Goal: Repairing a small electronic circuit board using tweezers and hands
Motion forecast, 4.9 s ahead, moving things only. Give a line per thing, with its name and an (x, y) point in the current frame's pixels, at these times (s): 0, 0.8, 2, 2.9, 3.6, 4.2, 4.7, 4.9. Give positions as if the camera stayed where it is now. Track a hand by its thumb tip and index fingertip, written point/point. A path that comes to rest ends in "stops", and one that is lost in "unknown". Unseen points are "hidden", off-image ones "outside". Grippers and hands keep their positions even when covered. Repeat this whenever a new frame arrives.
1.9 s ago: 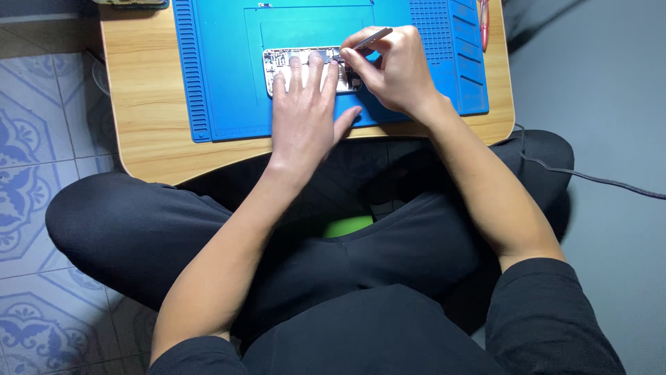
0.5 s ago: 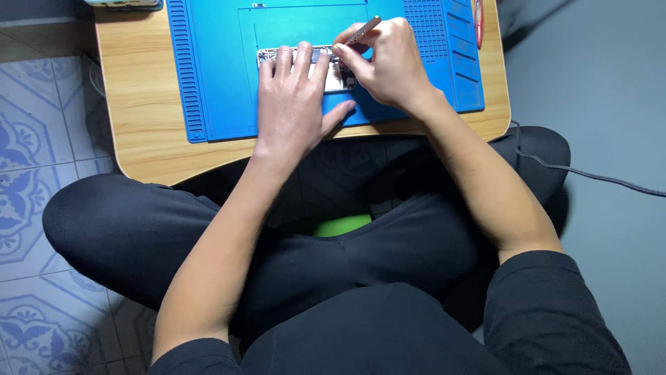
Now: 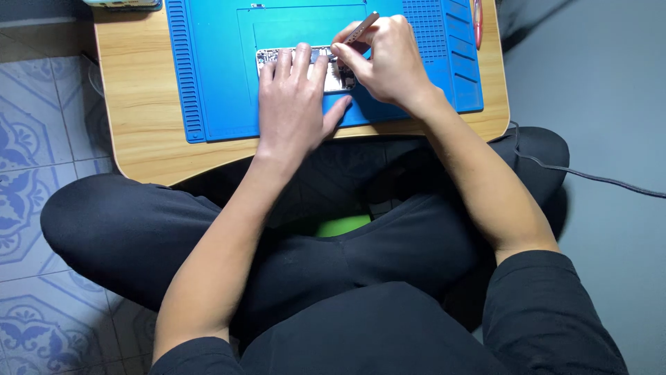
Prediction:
curved metal tweezers: (354, 34) (369, 32) (375, 27) stops
right hand: (333, 44)/(333, 49) (347, 33)/(348, 38) (364, 25)/(348, 21) (361, 28)/(348, 24) (361, 29)/(348, 25) (361, 29)/(348, 24) (363, 27)/(348, 23) (356, 33)/(351, 24)

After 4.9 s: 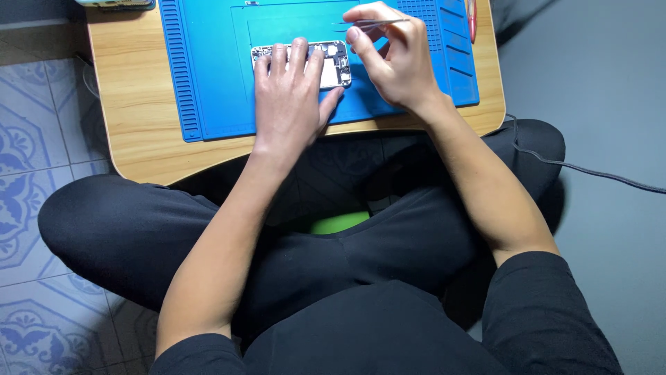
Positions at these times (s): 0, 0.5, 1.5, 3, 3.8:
curved metal tweezers: (370, 25) (373, 23) (374, 22) (355, 47) (349, 46)
right hand: (349, 29)/(344, 20) (352, 26)/(348, 24) (355, 25)/(350, 19) (339, 41)/(332, 42) (335, 42)/(330, 46)

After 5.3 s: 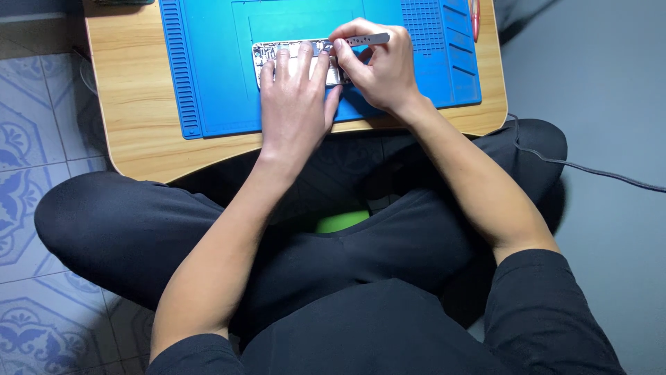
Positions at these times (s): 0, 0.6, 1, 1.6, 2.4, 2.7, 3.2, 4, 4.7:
curved metal tweezers: (355, 42) (354, 41) (356, 40) (356, 40) (356, 41) (355, 41) (355, 41) (368, 34) (370, 34)
right hand: (337, 39)/(331, 42) (335, 39)/(329, 42) (338, 38)/(330, 39) (338, 38)/(330, 40) (339, 37)/(330, 40) (338, 39)/(330, 40) (339, 39)/(331, 41) (348, 29)/(338, 29) (350, 26)/(341, 30)

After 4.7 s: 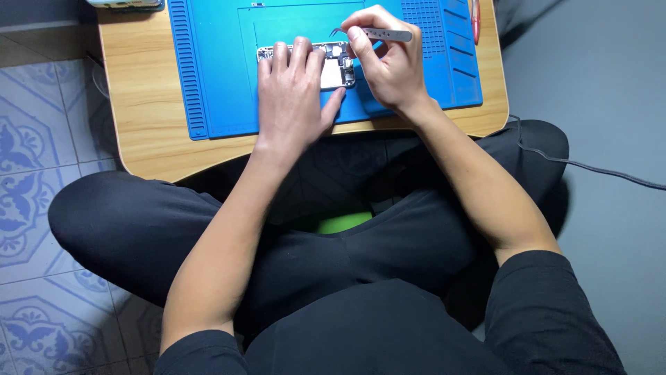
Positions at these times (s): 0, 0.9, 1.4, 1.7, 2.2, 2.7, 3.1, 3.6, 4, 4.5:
right hand: (351, 26)/(342, 30) (357, 28)/(355, 18) (354, 29)/(350, 23) (353, 28)/(349, 23) (355, 28)/(350, 22) (353, 29)/(349, 23) (352, 30)/(349, 24) (351, 31)/(348, 28) (348, 32)/(348, 41) (349, 30)/(348, 42)

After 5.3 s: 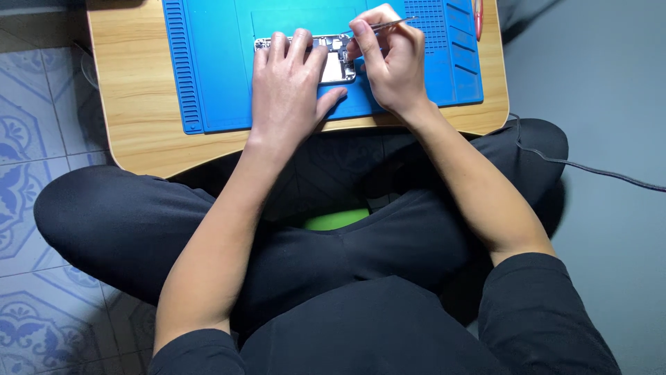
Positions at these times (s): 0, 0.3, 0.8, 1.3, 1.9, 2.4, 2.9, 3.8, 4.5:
left hand: (344, 92)/(317, 55) (345, 93)/(317, 52) (344, 92)/(317, 53) (343, 92)/(317, 56) (343, 92)/(318, 52) (343, 91)/(318, 52) (343, 91)/(317, 52) (345, 90)/(315, 40) (346, 90)/(313, 49)
right hand: (356, 23)/(353, 30) (354, 25)/(351, 33) (353, 28)/(348, 32) (353, 30)/(346, 31) (352, 29)/(346, 30) (351, 30)/(343, 31) (350, 30)/(342, 31) (356, 24)/(354, 15) (368, 14)/(362, 16)

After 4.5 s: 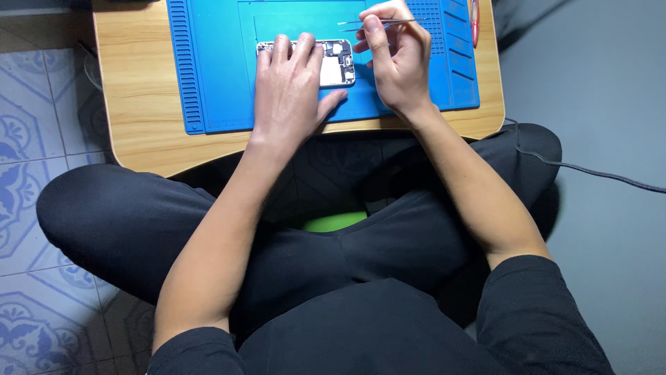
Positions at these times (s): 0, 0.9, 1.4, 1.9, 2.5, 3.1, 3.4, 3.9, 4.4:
curved metal tweezers: (379, 23) (381, 29) (377, 33) (366, 30) (364, 25) (361, 26) (361, 28) (361, 33) (365, 37)
right hand: (370, 20)/(363, 21) (365, 25)/(357, 25) (364, 24)/(354, 16) (348, 44)/(356, 13) (358, 27)/(359, 14) (357, 28)/(356, 12) (360, 31)/(358, 21) (353, 30)/(348, 22) (349, 34)/(348, 25)

